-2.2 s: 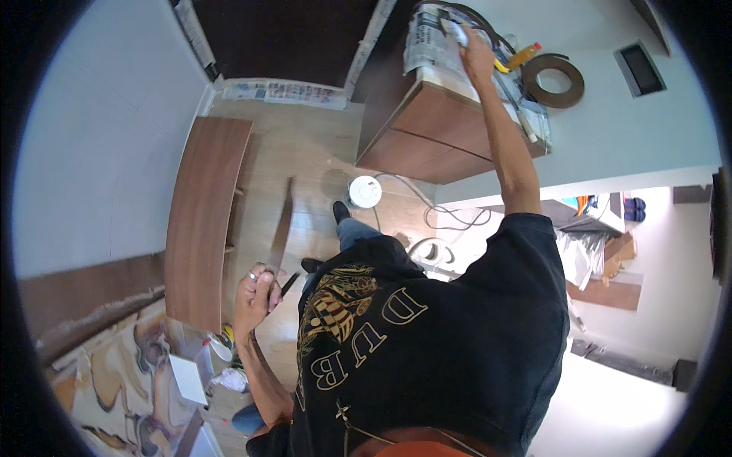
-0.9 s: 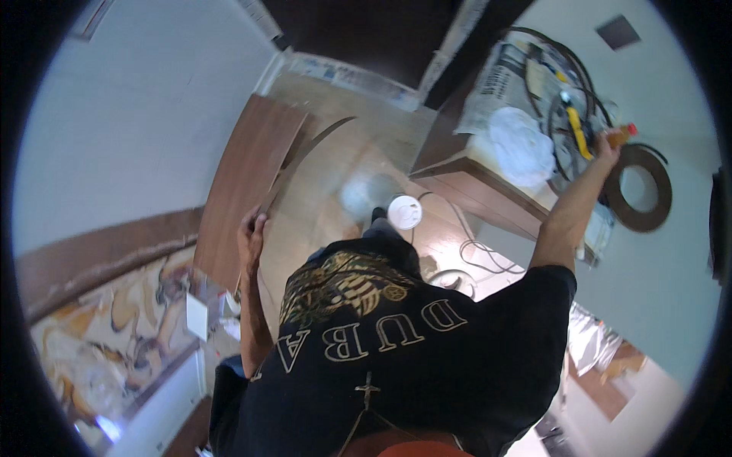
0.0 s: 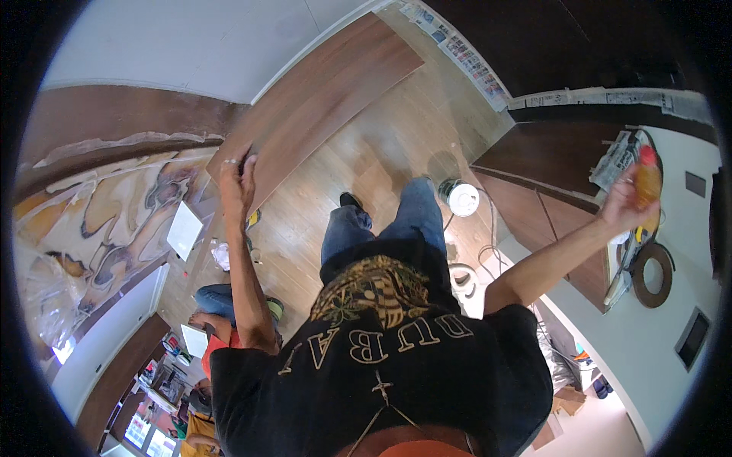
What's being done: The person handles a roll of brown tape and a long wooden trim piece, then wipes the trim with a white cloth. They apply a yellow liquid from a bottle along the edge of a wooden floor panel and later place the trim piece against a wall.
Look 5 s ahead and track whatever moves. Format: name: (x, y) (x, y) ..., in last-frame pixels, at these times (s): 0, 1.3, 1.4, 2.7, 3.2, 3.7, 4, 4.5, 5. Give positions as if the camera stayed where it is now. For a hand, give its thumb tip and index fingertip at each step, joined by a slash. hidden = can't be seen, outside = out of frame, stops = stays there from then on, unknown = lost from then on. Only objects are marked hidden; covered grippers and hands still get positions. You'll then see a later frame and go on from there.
bottle of yellow glue with red cap: (647, 179) (439, 71) (439, 71) (432, 57) (417, 56) (428, 55) (419, 55) (421, 54) (413, 60)
long brown trim strip: (247, 158) (342, 116) (341, 118) hidden hidden (346, 119) stops
left hand: (252, 158)/(250, 145) (356, 107)/(358, 96) (361, 108)/(364, 95) unknown
right hand: (655, 204)/(654, 180) (440, 66)/(445, 61) (441, 65)/(446, 61) (428, 55)/(437, 51) (415, 56)/(426, 49) (423, 54)/(434, 48) (415, 55)/(426, 49) (413, 57)/(428, 49) (407, 62)/(417, 55)

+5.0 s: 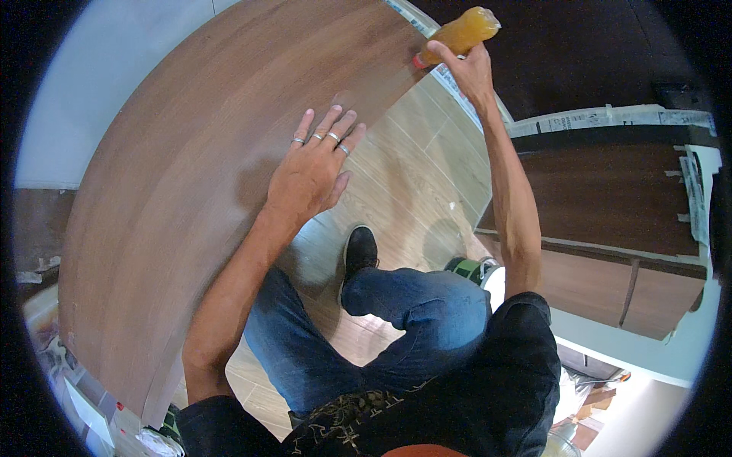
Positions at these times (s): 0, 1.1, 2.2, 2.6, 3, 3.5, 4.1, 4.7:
bottle of yellow glue with red cap: (459, 35) (460, 35) (454, 31) (441, 47) (422, 51) (440, 39) (431, 50) (414, 61)
right hand: (432, 45)/(445, 35) (432, 44)/(450, 36) (425, 43)/(442, 33) (408, 64)/(427, 47) (390, 68)/(412, 51) (399, 59)/(421, 46) (392, 66)/(417, 51) (377, 82)/(403, 60)

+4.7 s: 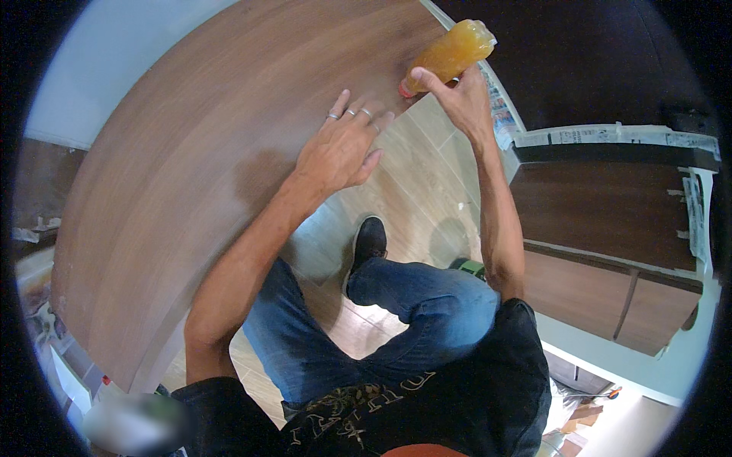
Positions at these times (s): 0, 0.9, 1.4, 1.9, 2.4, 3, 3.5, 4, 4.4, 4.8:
bottle of yellow glue with red cap: (450, 56) (547, 65) (485, 84) (472, 73) (455, 60) (464, 54) (448, 57) (426, 68) (423, 67) (432, 63)
long brown trim strip: (309, 178) (307, 173) (288, 208) hidden hidden hidden (285, 207) stops
left hand: (375, 153)/(388, 116) (374, 150)/(387, 119) (345, 186)/(351, 142) unknown
right hand: (414, 71)/(437, 55) (564, 57)/(545, 51) (488, 72)/(479, 68) (457, 65)/(459, 63) (422, 68)/(446, 60) (430, 65)/(453, 54) (407, 71)/(430, 58) (397, 84)/(422, 66) (389, 87)/(413, 71) (387, 82)/(411, 69)

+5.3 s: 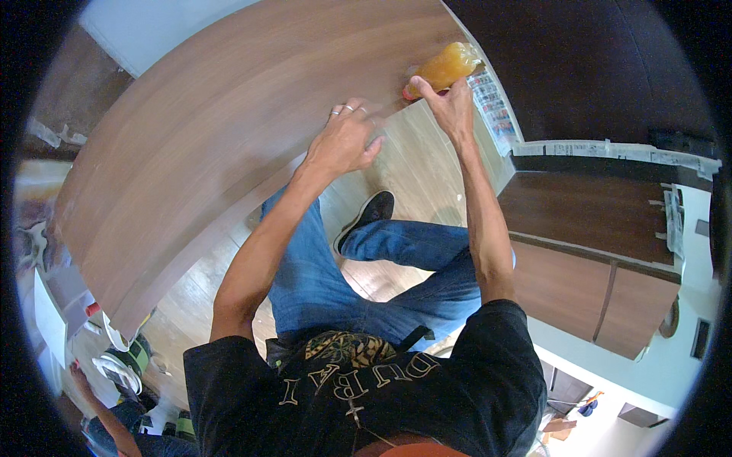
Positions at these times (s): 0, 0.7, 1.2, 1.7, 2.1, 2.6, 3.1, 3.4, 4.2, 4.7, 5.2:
bottle of yellow glue with red cap: (444, 70) (469, 64) (438, 68) (419, 67) (439, 68) (432, 73) (417, 70) (403, 72) (427, 74) (397, 74) (424, 77)
long brown trim strip: (317, 151) (316, 151) (315, 150) (312, 151) (311, 150) (297, 156) (288, 166) (288, 166) (287, 165) (290, 163) (292, 162)
left hand: (379, 140)/(383, 124) (379, 137)/(383, 122) (379, 132)/(379, 128) (378, 131)/(376, 127) (378, 132)/(375, 128) (322, 154)/(319, 139) (308, 170)/(313, 142) (309, 170)/(314, 143) (310, 170)/(316, 145) (313, 167)/(324, 144) (315, 166)/(328, 143)
right hand: (419, 79)/(440, 67) (446, 66)/(463, 62) (405, 79)/(419, 73) (391, 81)/(411, 73) (407, 80)/(431, 68) (404, 84)/(430, 69) (384, 83)/(407, 74) (373, 86)/(403, 76) (391, 88)/(418, 71) (372, 89)/(401, 76) (386, 91)/(413, 75)

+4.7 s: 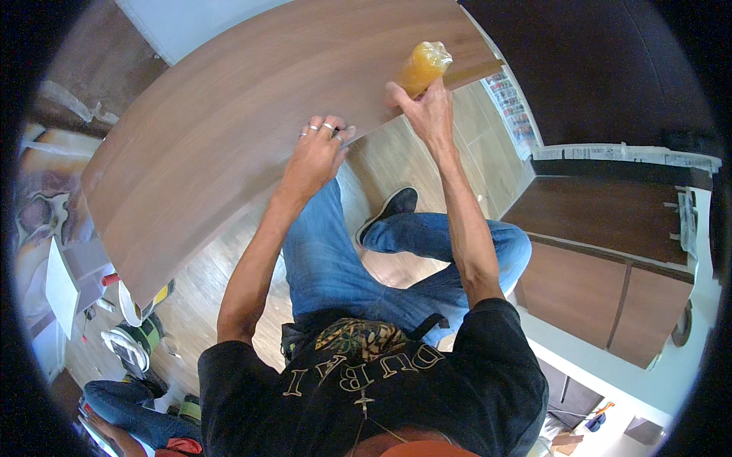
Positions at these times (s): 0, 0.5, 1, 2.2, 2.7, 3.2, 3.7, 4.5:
bottle of yellow glue with red cap: (421, 71) (445, 73) (426, 81) (430, 72) (400, 85) (423, 85) (397, 91) (413, 87)
long brown trim strip: (320, 147) (323, 146) (320, 146) (322, 147) (315, 151) (317, 152) (301, 163) (303, 159)
left hand: (341, 153)/(353, 131) (344, 152)/(356, 131) (343, 152)/(356, 130) (345, 152)/(354, 132) (337, 156)/(351, 135) (339, 155)/(349, 137) (302, 177)/(310, 153) (304, 173)/(312, 152)
right hand: (399, 83)/(424, 73) (411, 85)/(435, 73) (402, 94)/(425, 82) (394, 84)/(416, 77) (379, 101)/(402, 90) (385, 99)/(410, 92) (371, 106)/(392, 97) (372, 108)/(393, 98)

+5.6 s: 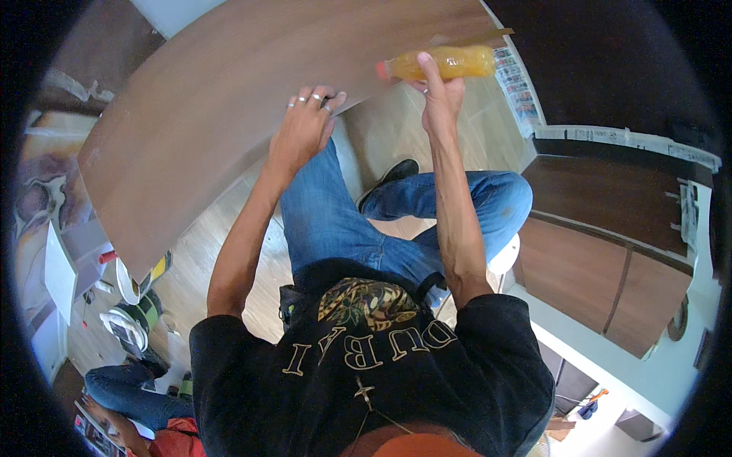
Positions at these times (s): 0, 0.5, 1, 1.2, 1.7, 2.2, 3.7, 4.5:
bottle of yellow glue with red cap: (440, 64) (429, 44) (412, 52) (434, 50) (381, 54) (388, 60) (442, 117) (423, 102)
long brown trim strip: (316, 111) (311, 119) (309, 119) (311, 118) (305, 120) (288, 135) (313, 114) (295, 124)
left hand: (331, 122)/(343, 97) (335, 122)/(347, 96) (334, 123)/(346, 97) (335, 123)/(346, 98) (333, 120)/(340, 104) (312, 135)/(316, 119) (301, 134)/(307, 120) (296, 132)/(301, 118)
right hand: (426, 58)/(428, 53) (392, 55)/(415, 49) (386, 61)/(408, 55) (395, 59)/(417, 55) (348, 73)/(378, 63) (357, 77)/(383, 66) (463, 122)/(450, 106) (446, 102)/(427, 92)

